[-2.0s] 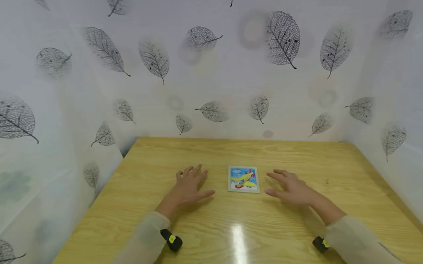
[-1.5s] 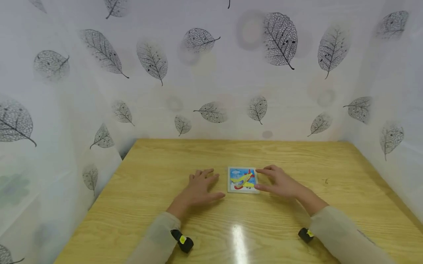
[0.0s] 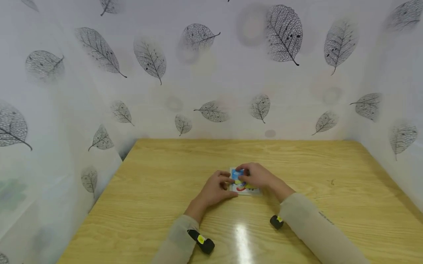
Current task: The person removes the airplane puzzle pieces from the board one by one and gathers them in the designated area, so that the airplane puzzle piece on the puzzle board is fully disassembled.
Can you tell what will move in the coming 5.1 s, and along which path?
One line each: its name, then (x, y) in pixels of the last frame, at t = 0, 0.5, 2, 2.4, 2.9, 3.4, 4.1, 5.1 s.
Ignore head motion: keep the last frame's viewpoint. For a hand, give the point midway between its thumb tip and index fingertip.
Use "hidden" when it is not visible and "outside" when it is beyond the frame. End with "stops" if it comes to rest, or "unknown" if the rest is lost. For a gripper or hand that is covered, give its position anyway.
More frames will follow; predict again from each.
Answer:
blue sky corner puzzle piece: (236, 174) (236, 173) (250, 168) (262, 167) (266, 169) (265, 170) hidden hidden
right hand: (237, 175) (236, 175) (251, 168) (261, 167) (264, 168) (264, 168) (248, 171) (239, 174)

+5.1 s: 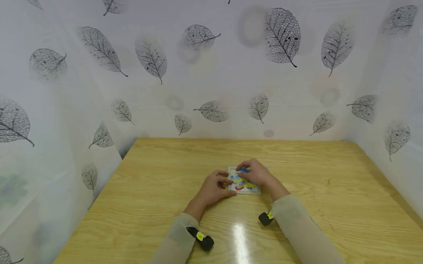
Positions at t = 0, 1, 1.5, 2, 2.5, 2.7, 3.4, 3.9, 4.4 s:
blue sky edge puzzle piece: (243, 171) (246, 170) (259, 166) (271, 166) (274, 168) (274, 169) (275, 169) hidden hidden
right hand: (238, 173) (248, 167) (261, 164) (272, 164) (275, 166) (275, 167) (277, 163) (267, 164) (253, 169)

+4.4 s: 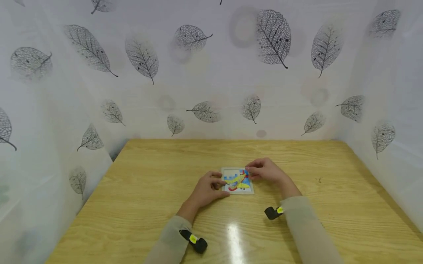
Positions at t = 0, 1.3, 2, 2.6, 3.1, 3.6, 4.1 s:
airplane tail corner puzzle piece: (245, 172) (245, 173) (248, 173) (259, 168) (269, 165) (280, 165) (284, 166)
right hand: (246, 169) (240, 175) (248, 168) (261, 163) (271, 161) (280, 162) (282, 166)

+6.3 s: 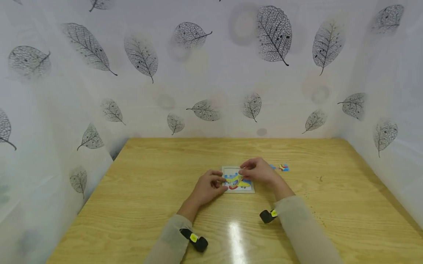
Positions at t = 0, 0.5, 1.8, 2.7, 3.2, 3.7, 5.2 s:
airplane wingtip edge puzzle piece: (229, 179) (229, 179) (229, 178) (230, 178) (238, 176) (248, 174) (258, 178)
right hand: (240, 171) (232, 175) (232, 176) (234, 176) (243, 174) (253, 172) (260, 176)

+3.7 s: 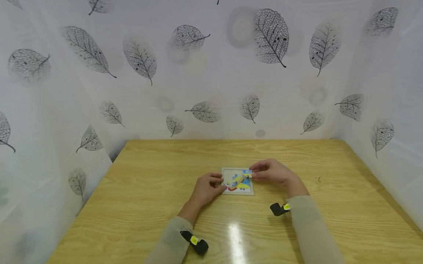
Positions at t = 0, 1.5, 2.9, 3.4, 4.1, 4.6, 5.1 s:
airplane wingtip edge puzzle piece: (247, 175) (256, 179) hidden hidden hidden hidden hidden
airplane body center puzzle piece: (237, 180) (237, 180) (237, 180) (237, 180) (238, 178) (241, 177) (245, 177)
right hand: (252, 173) (259, 177) (242, 176) (238, 176) (239, 175) (243, 175) (249, 173)

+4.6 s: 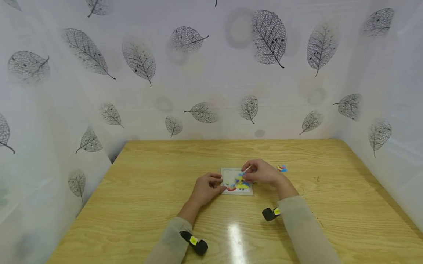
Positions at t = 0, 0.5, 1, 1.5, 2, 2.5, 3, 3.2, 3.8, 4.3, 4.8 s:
airplane body center puzzle piece: (241, 177) (244, 177) (253, 174) (264, 172) (270, 176) (270, 178) (269, 179) (269, 180) (268, 179) (268, 179) hidden
right hand: (242, 175) (248, 174) (257, 173) (268, 171) (272, 176) (272, 178) (272, 179) (272, 179) (269, 169) (261, 168) (249, 176)

